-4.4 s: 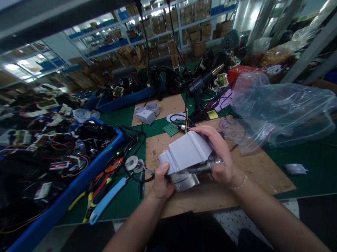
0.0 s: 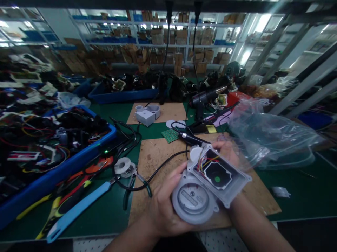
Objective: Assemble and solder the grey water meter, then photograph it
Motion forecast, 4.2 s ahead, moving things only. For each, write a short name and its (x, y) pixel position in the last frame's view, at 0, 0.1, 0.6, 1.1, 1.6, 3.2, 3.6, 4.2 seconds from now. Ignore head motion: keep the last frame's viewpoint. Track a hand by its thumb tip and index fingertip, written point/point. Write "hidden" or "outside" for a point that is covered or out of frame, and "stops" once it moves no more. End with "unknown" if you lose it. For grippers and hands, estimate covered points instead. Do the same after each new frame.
grey water meter: (207, 185) (207, 185) (181, 179) (170, 197) (171, 195) (171, 196) (145, 186) (145, 213)
black electric screwdriver: (200, 143) (200, 143) (200, 143) (201, 145) (201, 143) hidden (335, 178) (283, 180)
left hand: (203, 220)/(177, 175) (202, 221)/(179, 177) (178, 207)/(164, 174) (165, 226)/(153, 189) (175, 231)/(150, 188) (175, 229)/(150, 185) (119, 189)/(141, 177) (96, 227)/(128, 202)

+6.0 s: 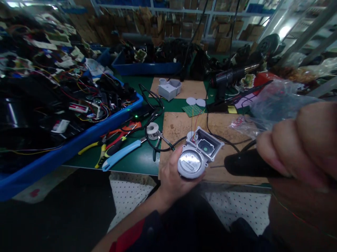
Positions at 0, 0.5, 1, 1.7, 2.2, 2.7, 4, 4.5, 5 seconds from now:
black electric screwdriver: hidden (285, 137) (261, 120) (270, 126) (263, 123) (213, 97) (194, 97) (238, 107) (218, 119)
left hand: (198, 174)/(179, 147) (199, 174)/(181, 147) (199, 172)/(180, 145) (200, 172)/(179, 147) (201, 173)/(179, 147) (200, 174)/(179, 147) (201, 175)/(177, 147) (197, 171)/(179, 145) (198, 170)/(182, 132)

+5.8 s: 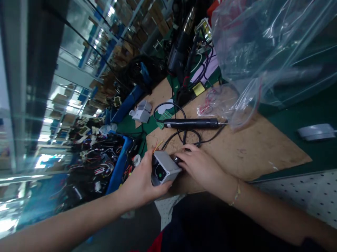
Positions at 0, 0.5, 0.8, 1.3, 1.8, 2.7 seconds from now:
grey water meter: (165, 168) (165, 167) (157, 174) (136, 181) (137, 178) (149, 183)
left hand: (170, 180)/(160, 150) (170, 178)/(158, 148) (161, 187)/(148, 153) (123, 190)/(129, 154) (125, 179)/(134, 150) (153, 201)/(129, 164)
right hand: (179, 163)/(175, 158) (177, 163)/(173, 158) (174, 169)/(169, 161) (144, 177)/(147, 167) (145, 175)/(148, 166) (180, 132)/(180, 119)

